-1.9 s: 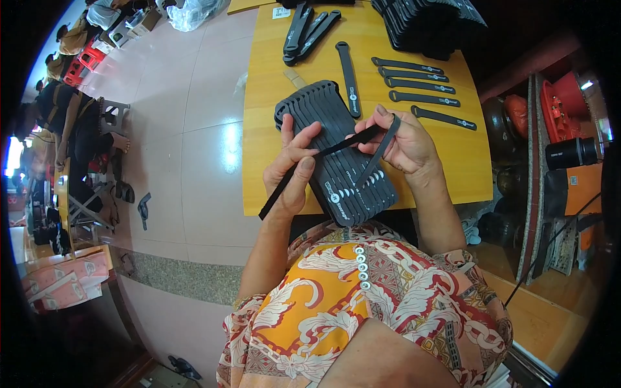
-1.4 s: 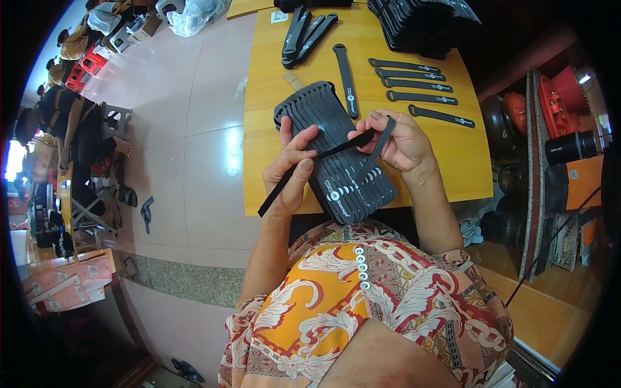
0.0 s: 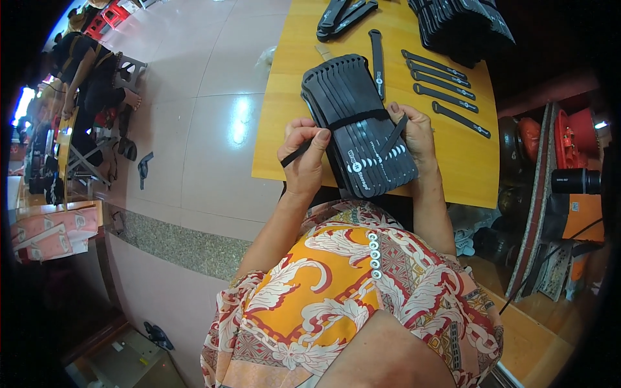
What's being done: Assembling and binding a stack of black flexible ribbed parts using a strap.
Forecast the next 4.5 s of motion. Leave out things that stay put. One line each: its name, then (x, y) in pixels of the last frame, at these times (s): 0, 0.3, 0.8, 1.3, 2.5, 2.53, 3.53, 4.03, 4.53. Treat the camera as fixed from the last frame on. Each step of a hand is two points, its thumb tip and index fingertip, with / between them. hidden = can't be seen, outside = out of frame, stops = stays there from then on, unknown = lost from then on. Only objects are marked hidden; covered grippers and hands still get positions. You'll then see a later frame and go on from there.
stack of black flexible ribbed parts: (357, 126) (358, 127) (357, 128) (361, 128) (330, 115) (327, 116) (298, 101) (317, 153) (328, 161)
long black binding strap: (356, 118) (357, 119) (354, 120) (360, 120) (334, 125) (333, 127) (377, 116) hidden hidden
left hand: (325, 133)/(322, 135) (323, 134)/(325, 140) (324, 134)/(322, 144) (330, 131)/(329, 143) (297, 120)/(295, 117) (298, 121)/(296, 117) (290, 85)/(305, 68) (278, 149)/(303, 135) (279, 165)/(312, 146)
right hand: (390, 104)/(381, 110) (390, 105)/(382, 114) (380, 110)/(373, 125) (379, 115)/(374, 119) (365, 100)/(357, 76) (362, 101)/(356, 76) (358, 117)/(360, 58) (352, 175)/(337, 178) (367, 169)/(351, 175)

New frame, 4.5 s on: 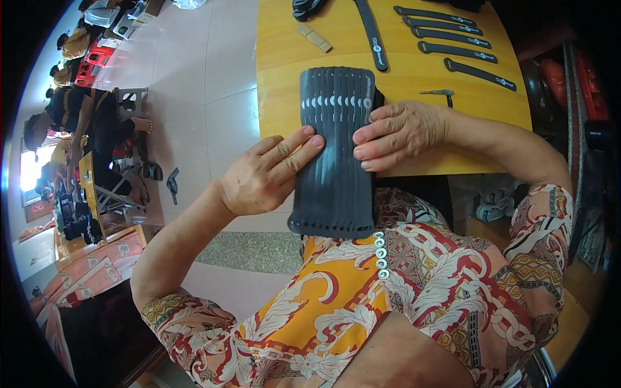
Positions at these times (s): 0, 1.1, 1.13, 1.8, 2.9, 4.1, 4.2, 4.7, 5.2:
stack of black flexible ribbed parts: (336, 155) (338, 158) (338, 159) (344, 160) (348, 166) (363, 163) (365, 163) (364, 169) (360, 171)
long black binding strap: hidden hidden hidden hidden (376, 138) (369, 100) (369, 102) (364, 104) (359, 107)
left hand: (285, 171)/(312, 145) (308, 170)/(312, 165) (310, 170)/(313, 165) (322, 171)/(340, 153) (320, 169)/(372, 144) (322, 171)/(347, 133) (322, 171)/(351, 130) (313, 183)/(343, 143) (315, 182)/(344, 145)
right hand: (383, 154)/(363, 166) (382, 165)/(365, 175) (381, 165)/(364, 175) (379, 165)/(365, 169) (384, 137)/(385, 132) (358, 116)/(369, 112) (356, 117)/(366, 113) (357, 114)/(361, 99) (360, 120)/(373, 92)

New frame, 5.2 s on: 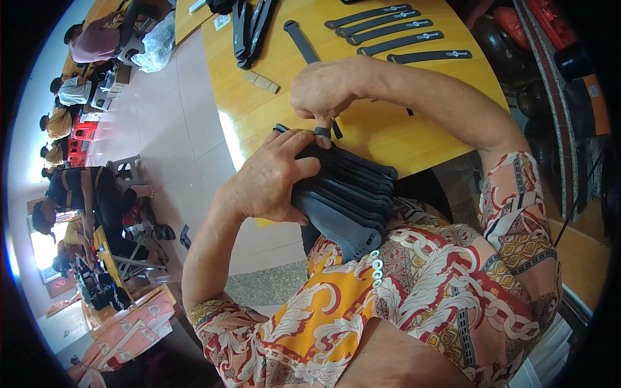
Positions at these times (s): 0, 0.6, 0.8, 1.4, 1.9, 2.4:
right hand: (327, 144)/(331, 113) (323, 146)/(334, 134) (318, 113)/(319, 117) (333, 149)/(330, 150) stops

